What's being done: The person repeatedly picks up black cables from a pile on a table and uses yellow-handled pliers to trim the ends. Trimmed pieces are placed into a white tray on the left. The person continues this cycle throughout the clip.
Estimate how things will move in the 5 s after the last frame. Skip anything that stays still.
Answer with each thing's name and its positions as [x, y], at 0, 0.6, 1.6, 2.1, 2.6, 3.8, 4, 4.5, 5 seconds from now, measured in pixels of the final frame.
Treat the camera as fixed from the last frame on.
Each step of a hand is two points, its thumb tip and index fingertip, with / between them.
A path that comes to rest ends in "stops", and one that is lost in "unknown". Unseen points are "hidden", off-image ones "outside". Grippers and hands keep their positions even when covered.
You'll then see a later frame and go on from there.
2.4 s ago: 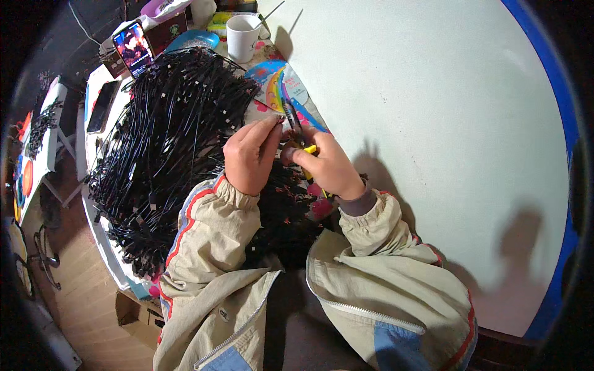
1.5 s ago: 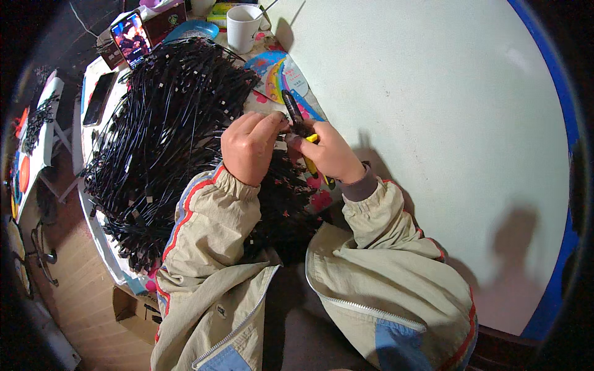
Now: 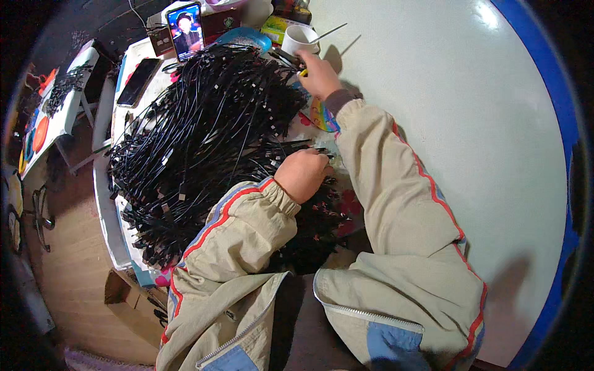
yellow-handled pliers: [295, 64] [333, 149] [347, 142] [334, 149] [335, 150] [355, 121] [327, 94] [287, 57] [330, 122]
single black cable: hidden [318, 132] [314, 122] [325, 134] [325, 137] [327, 154] [324, 153] hidden hidden
single black cable: hidden hidden hidden hidden hidden hidden hidden [276, 71] [315, 121]
left hand: [329, 171]/[320, 168] [311, 150]/[315, 132] [310, 136]/[312, 127] [319, 142]/[321, 133] [320, 143]/[322, 136] [325, 160]/[323, 155] [321, 163]/[317, 162] [315, 166]/[315, 161] [310, 130]/[313, 118]
right hand: [299, 75]/[296, 52] [335, 141]/[325, 116] [335, 149]/[346, 117] [325, 160]/[336, 117] [330, 160]/[336, 116] [341, 126]/[347, 105] [318, 97]/[329, 77] [273, 66]/[296, 55] [311, 134]/[330, 95]

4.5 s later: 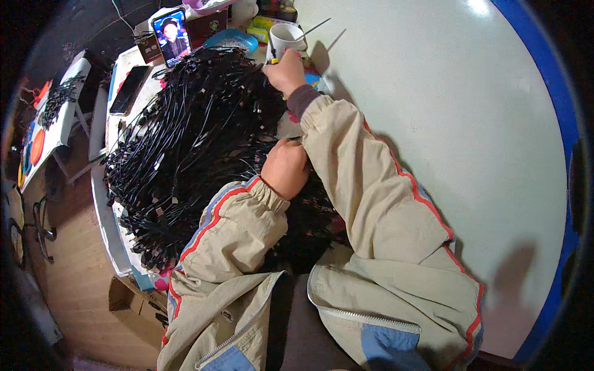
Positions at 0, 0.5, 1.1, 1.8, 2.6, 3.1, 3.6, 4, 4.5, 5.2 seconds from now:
yellow-handled pliers: [274, 56] [320, 119] [327, 141] [328, 149] [326, 152] [327, 153] [331, 98] [290, 64] [329, 91] [350, 117]
single black cable: [264, 70] [302, 118] [310, 126] [316, 136] [314, 134] [316, 137] [327, 184] hidden hidden hidden
single black cable: hidden hidden hidden hidden hidden hidden hidden [278, 79] [297, 106] [313, 140]
left hand: [307, 163]/[306, 158] [297, 127]/[299, 115] [306, 134]/[306, 127] [309, 144]/[312, 136] [308, 139]/[309, 133] [311, 143]/[312, 136] [325, 181]/[324, 175] [322, 168]/[323, 160] [294, 130]/[292, 98] [317, 145]/[318, 114]
right hand: [261, 66]/[283, 53] [299, 131]/[317, 91] [315, 153]/[325, 108] [320, 157]/[320, 115] [315, 164]/[323, 123] [321, 164]/[324, 128] [320, 103]/[326, 84] [277, 71]/[295, 57] [305, 96]/[319, 77] [318, 126]/[327, 94]

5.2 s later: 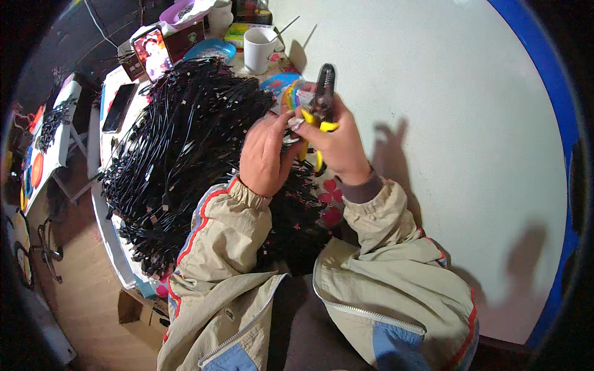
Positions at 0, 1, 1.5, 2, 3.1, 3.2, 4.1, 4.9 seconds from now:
yellow-handled pliers: [320, 109] [306, 146] [309, 144] [312, 143] [332, 165] stops
bundle of black cables with red wire tips: [286, 206] [286, 206] [286, 206] [286, 206] [286, 206] [286, 206] [229, 235] [227, 243]
left hand: [296, 142]/[292, 111] [289, 140]/[288, 132] [293, 139]/[292, 134] [292, 141]/[292, 136] [298, 200]/[294, 183] [293, 232]/[291, 221] [235, 255]/[249, 249] [235, 283]/[238, 282]
right hand: [294, 123]/[300, 90] [305, 155]/[305, 112] [302, 156]/[309, 109] [309, 148]/[309, 113] [277, 121]/[285, 116] [267, 122]/[278, 120] [249, 193]/[245, 168] [246, 223]/[228, 178]

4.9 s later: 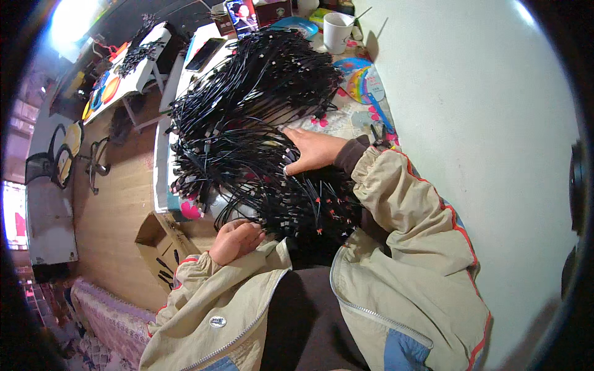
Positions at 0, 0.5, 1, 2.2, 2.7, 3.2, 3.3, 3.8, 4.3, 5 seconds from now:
bundle of black cables with red wire tips: [260, 176] [254, 184] [257, 179] [276, 182] [246, 237] [98, 178] [91, 166] [142, 156] [178, 151] [187, 149]
large pile of black cables: [258, 74] [258, 74] [258, 74] [258, 74] [248, 74] [244, 92] stops
left hand: [253, 221]/[256, 223] [248, 207]/[248, 210] [242, 181]/[252, 178] [268, 153]/[281, 157] [198, 233]/[212, 241] [61, 229]/[63, 218] [62, 216]/[63, 202] [133, 178]/[126, 185] [161, 157]/[162, 155] [170, 163]/[170, 169]
right hand: [286, 173]/[285, 132] [284, 176]/[283, 142] [284, 179]/[279, 146] [258, 108]/[257, 119] [257, 79]/[251, 77] [283, 105]/[282, 107] [291, 119]/[283, 121] [322, 208]/[314, 203] [330, 216]/[327, 211] [313, 201]/[318, 203]

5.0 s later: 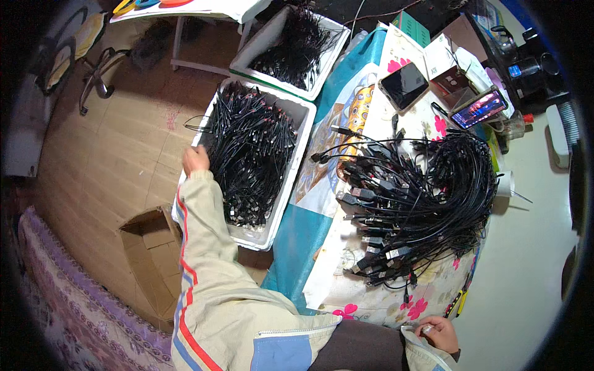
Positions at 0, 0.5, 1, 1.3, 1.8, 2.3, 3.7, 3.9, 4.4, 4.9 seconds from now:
yellow-handled pliers: [461, 297] [461, 297] [461, 297] [461, 297] [457, 280] [464, 273] [443, 311] [447, 311] [396, 351] [399, 354]
bundle of black cables with red wire tips: [232, 130] [243, 135] stops
single black cable: hidden hidden hidden hidden hidden hidden hidden hidden [465, 263] [472, 274]
left hand: [210, 146]/[203, 152] [243, 113]/[225, 105] [239, 125]/[235, 111] [345, 211]/[364, 178] [367, 272]/[372, 269] [457, 114]/[419, 96] [432, 252]/[444, 248] [430, 251]/[444, 249] [451, 264]/[457, 259] [479, 260]/[480, 258]
right hand: [425, 327]/[420, 324] [418, 331]/[412, 324] [425, 321]/[423, 313] [453, 291]/[473, 283] [444, 274]/[457, 274] [453, 266]/[451, 260] [432, 310]/[432, 301] [435, 309]/[432, 303] [377, 362]/[376, 344] [382, 361]/[378, 346]

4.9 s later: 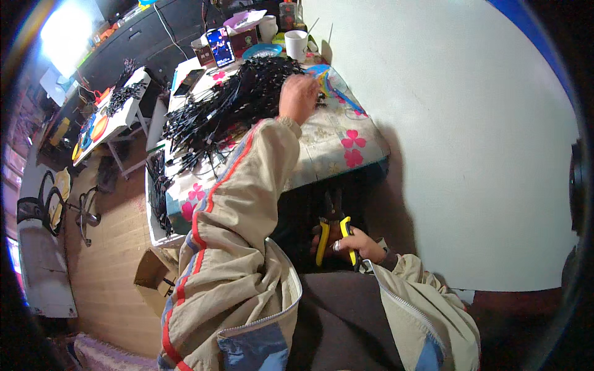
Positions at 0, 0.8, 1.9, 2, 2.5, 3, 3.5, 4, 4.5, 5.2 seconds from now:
yellow-handled pliers: [334, 221] [328, 169] [305, 152] [306, 150] [307, 154] [325, 137] [314, 133] [303, 136] [305, 137] [324, 126]
single black cable: [316, 100] [287, 146] [290, 136] [291, 138] stops
single black cable: hidden [284, 130] [284, 130] [284, 130] [284, 130] [283, 128] [297, 125] [296, 126] [298, 128] [303, 148]
left hand: [313, 88]/[312, 87] [285, 146]/[284, 139] [295, 157]/[293, 149] [295, 157]/[294, 148] [294, 160]/[295, 150] [300, 153]/[299, 141] [298, 133]/[296, 128] [299, 136]/[296, 130] [300, 139]/[298, 132] [306, 158]/[305, 149]
right hand: [335, 247]/[318, 234] [323, 194]/[321, 188] [311, 182]/[310, 176] [312, 182]/[309, 176] [315, 183]/[312, 168] [331, 165]/[333, 162] [319, 162]/[318, 160] [309, 163]/[312, 157] [311, 165]/[313, 159] [329, 148]/[335, 144]

